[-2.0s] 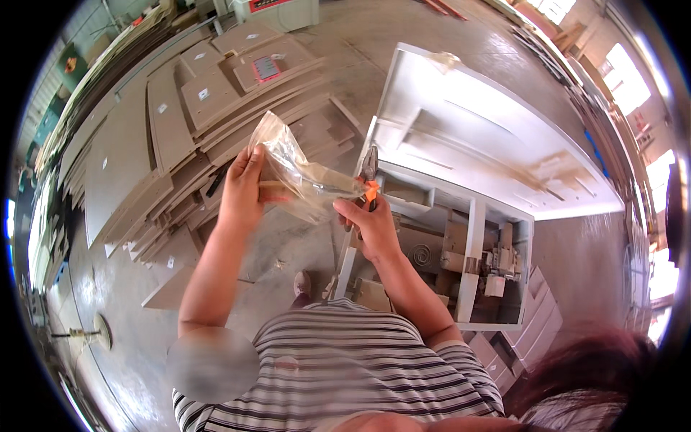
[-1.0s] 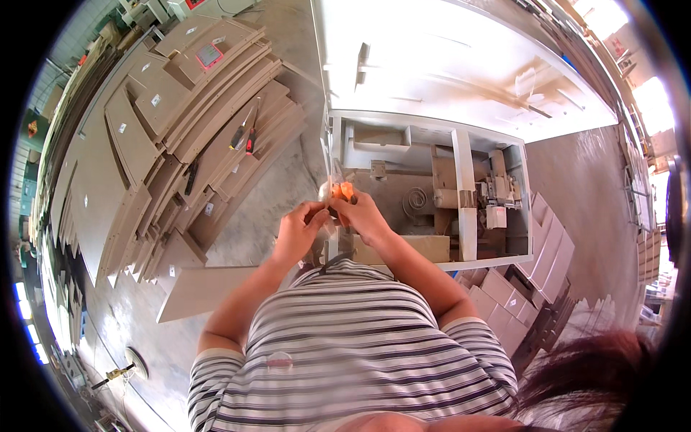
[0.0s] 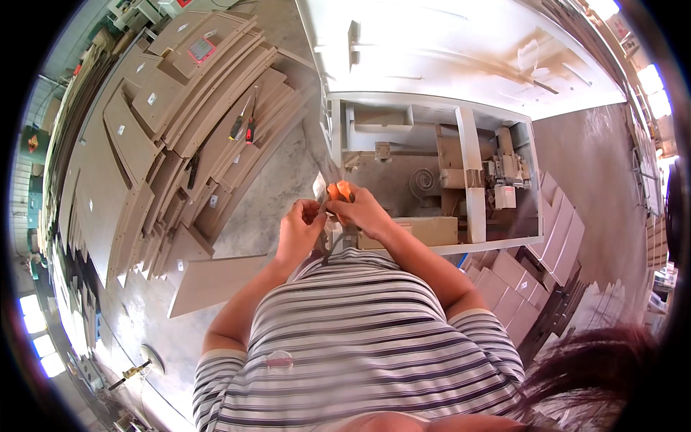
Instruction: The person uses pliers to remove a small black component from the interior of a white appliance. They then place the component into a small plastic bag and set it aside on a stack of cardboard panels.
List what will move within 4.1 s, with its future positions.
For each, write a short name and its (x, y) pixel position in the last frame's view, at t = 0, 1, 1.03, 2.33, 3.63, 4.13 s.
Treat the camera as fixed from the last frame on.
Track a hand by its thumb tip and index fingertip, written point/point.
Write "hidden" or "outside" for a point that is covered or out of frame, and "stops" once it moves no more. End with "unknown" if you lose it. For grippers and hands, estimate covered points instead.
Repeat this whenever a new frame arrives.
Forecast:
clear plastic bag: (321, 190) (322, 198) (321, 198) (340, 202) (336, 199) (325, 205)
orange-handled pliers: (339, 190) (336, 200) (336, 200) (358, 204) hidden hidden
left hand: (323, 214)/(317, 208) (324, 210)/(326, 215) (324, 210)/(326, 215) (332, 221)/(329, 223) (350, 217)/(347, 216) (352, 218)/(349, 217)
right hand: (330, 205)/(331, 201) (334, 213)/(334, 205) (334, 213)/(334, 205) (357, 213)/(362, 213) (346, 219)/(347, 216) (353, 227)/(345, 216)

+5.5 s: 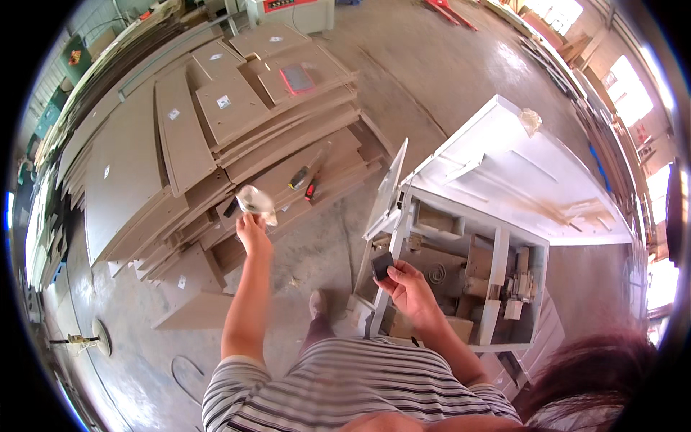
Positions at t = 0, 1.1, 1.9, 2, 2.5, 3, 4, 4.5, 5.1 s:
clear plastic bag: (257, 203) (240, 177) stops
small black square pad: (382, 266) (378, 246) (373, 247) (372, 248) (375, 258) (397, 277) (415, 272) (409, 279) (392, 289)
left hand: (246, 213)/(249, 214) (241, 187)/(239, 186) (242, 185)/(238, 175) (275, 200)/(274, 193) (365, 265)/(363, 263) (385, 275)/(389, 272) (400, 282)/(405, 275) (395, 279)/(399, 271) (243, 203)/(238, 197)
right hand: (389, 270)/(388, 262) (388, 257)/(390, 252) (385, 257)/(385, 254) (382, 258)/(383, 254) (390, 263)/(384, 261) (414, 275)/(403, 275) (432, 273)/(417, 275) (426, 279)/(418, 285) (404, 284)/(393, 284)

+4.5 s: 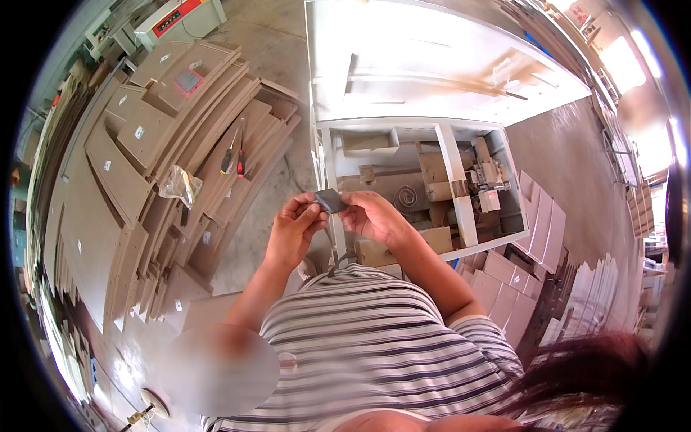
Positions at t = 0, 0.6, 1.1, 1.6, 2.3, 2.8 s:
clear plastic bag: (179, 186) (177, 185) (192, 192) (194, 202) (184, 194) (186, 179)
small black square pad: (329, 201) (331, 220) (259, 215) hidden hidden (208, 156)
left hand: (314, 206)/(316, 197) (186, 204)/(181, 201) (190, 200)/(189, 204) (192, 210)/(182, 195) (185, 202)/(176, 191) (178, 178)/(170, 176)
right hand: (348, 195)/(342, 204) (341, 211)/(331, 216) (259, 202)/(253, 210) (200, 206)/(201, 203) (192, 197)/(196, 196) (196, 145)/(195, 153)

